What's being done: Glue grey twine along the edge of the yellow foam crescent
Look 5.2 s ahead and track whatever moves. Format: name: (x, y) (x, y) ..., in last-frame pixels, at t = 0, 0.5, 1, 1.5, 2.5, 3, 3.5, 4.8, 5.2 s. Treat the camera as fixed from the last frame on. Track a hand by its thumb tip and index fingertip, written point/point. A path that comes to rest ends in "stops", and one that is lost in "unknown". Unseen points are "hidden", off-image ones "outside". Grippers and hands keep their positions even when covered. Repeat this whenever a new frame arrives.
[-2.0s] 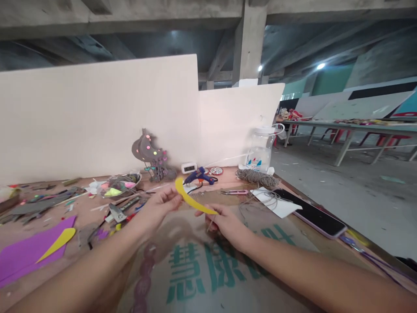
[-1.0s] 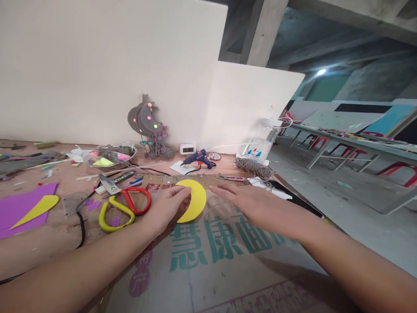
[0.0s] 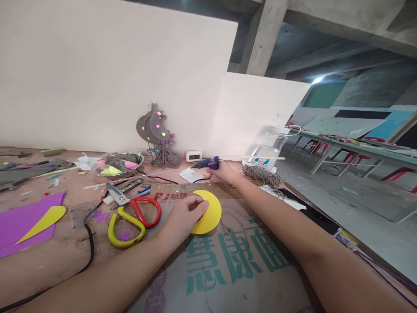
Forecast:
yellow foam crescent: (213, 212) (214, 215) (215, 221) (212, 222) (212, 223) (212, 223) (212, 222) (216, 222) (216, 222)
blue hot glue gun: (208, 163) (238, 164) (245, 202) (243, 205) (241, 205) (241, 204) (242, 202) (237, 166) (207, 162)
left hand: (210, 201)/(209, 207) (212, 205)/(211, 212) (212, 214)/(215, 222) (209, 212)/(210, 221) (208, 213)/(210, 220) (208, 213)/(209, 221) (209, 212)/(211, 220) (212, 212)/(213, 222) (212, 213)/(215, 220)
right hand: (207, 171)/(210, 168) (231, 173)/(230, 178) (235, 208)/(235, 212) (232, 211)/(240, 212) (231, 211)/(235, 211) (232, 209)/(233, 209) (234, 207)/(230, 202) (236, 166)/(231, 175) (204, 167)/(207, 170)

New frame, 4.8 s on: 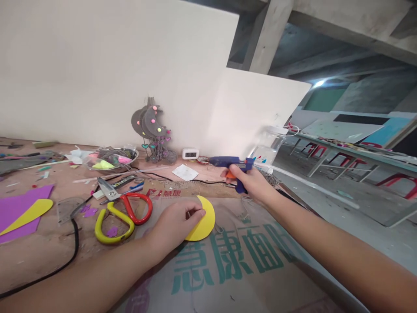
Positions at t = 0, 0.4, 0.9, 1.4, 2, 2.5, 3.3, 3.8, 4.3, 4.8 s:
yellow foam crescent: (208, 220) (208, 220) (208, 220) (206, 216) (206, 217) (209, 219) (209, 224) (210, 225) (208, 229) (207, 237)
blue hot glue gun: (232, 163) (203, 160) (201, 163) stops
short piece of grey twine: hidden hidden hidden hidden (231, 231) (217, 204) (209, 210) (211, 206) (210, 207) (209, 209)
left hand: (204, 210)/(205, 221) (204, 211)/(207, 219) (204, 211)/(205, 220) (201, 207)/(200, 216) (203, 208)/(201, 217) (205, 211)/(206, 219) (208, 214)/(211, 219) (207, 216)/(213, 218) (207, 212)/(208, 217) (208, 219)/(209, 227)
right hand: (231, 164)/(225, 174) (200, 164)/(203, 168) (208, 171)/(211, 166) (235, 212)/(229, 215) (240, 228)/(240, 233) (223, 200)/(219, 198) (216, 210)/(213, 213) (217, 207)/(215, 208) (216, 210)/(215, 213) (218, 209)/(213, 210)

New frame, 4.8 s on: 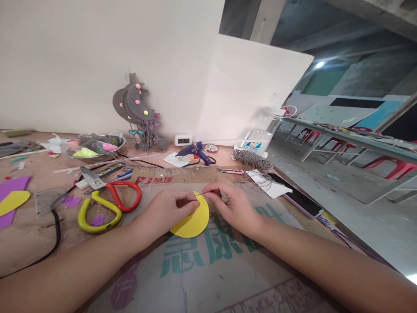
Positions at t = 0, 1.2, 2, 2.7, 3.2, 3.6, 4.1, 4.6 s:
yellow foam crescent: (198, 221) (199, 224) (198, 224) (197, 228) (197, 230) (197, 224) (197, 223) (199, 217)
left hand: (198, 203)/(200, 211) (198, 206)/(201, 213) (195, 195)/(196, 196) (193, 194)/(196, 196) (193, 195)/(196, 199) (191, 194)/(191, 197) (195, 195)/(197, 196) (197, 200)/(195, 193)
right hand: (209, 193)/(204, 194) (205, 196)/(200, 197) (205, 197)/(205, 199) (205, 199)/(203, 201) (204, 200)/(202, 202) (205, 196)/(204, 200) (204, 198)/(203, 200) (206, 194)/(205, 197)

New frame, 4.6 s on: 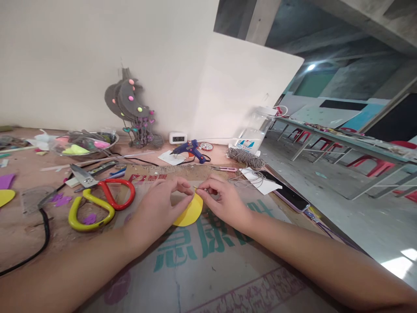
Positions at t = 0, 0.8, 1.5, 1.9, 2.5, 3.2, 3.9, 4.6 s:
yellow foam crescent: (193, 212) (191, 208) (188, 199) (203, 208) stops
short piece of grey twine: (195, 190) (196, 186) hidden hidden (198, 180) stops
left hand: (190, 196)/(189, 189) (191, 198)/(197, 181) (187, 187)/(182, 165) (178, 174)/(185, 182) (185, 183)/(186, 189) (186, 183)/(186, 184) (184, 185)/(182, 181) (183, 182)/(184, 183)
right hand: (200, 190)/(199, 193) (199, 191)/(199, 185) (196, 192)/(195, 197) (205, 183)/(207, 193) stops

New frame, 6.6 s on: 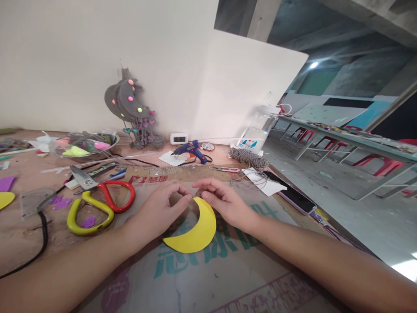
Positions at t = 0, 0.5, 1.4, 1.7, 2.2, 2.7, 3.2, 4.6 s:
yellow foam crescent: (205, 230) (205, 233) (200, 218) (199, 221) (200, 214) (202, 215) (201, 212) (202, 230)
left hand: (190, 194)/(190, 202) (190, 197)/(191, 203) (187, 187)/(190, 185) (188, 189)/(189, 192) (186, 190)/(191, 186) (190, 194)/(189, 201) (177, 185)/(179, 173) (192, 195)/(198, 182)
right hand: (202, 193)/(194, 187) (200, 193)/(200, 194) (201, 192)/(203, 201) (200, 193)/(202, 202) (203, 189)/(204, 198) (205, 190)/(204, 198) (206, 188)/(206, 195) (203, 194)/(206, 206)

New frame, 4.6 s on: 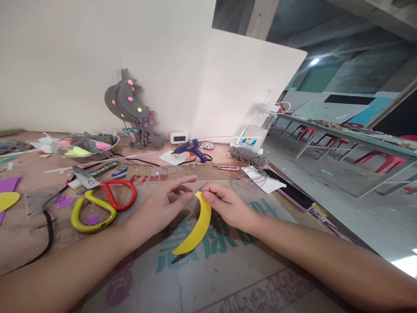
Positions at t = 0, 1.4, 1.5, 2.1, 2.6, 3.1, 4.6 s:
yellow foam crescent: (202, 226) (196, 211) (196, 210) (202, 210) (201, 206) (206, 199) (205, 221)
left hand: (192, 193)/(198, 180) (192, 195)/(193, 196) (191, 195)/(192, 197) (195, 204)/(197, 177) (167, 174)/(177, 167) (171, 172)/(171, 176) (193, 193)/(200, 181)
right hand: (203, 192)/(205, 203) (200, 199)/(203, 200) (200, 200)/(203, 200) (204, 196)/(205, 198) (205, 189)/(207, 191) (212, 178)/(214, 183) (205, 187)/(202, 202)

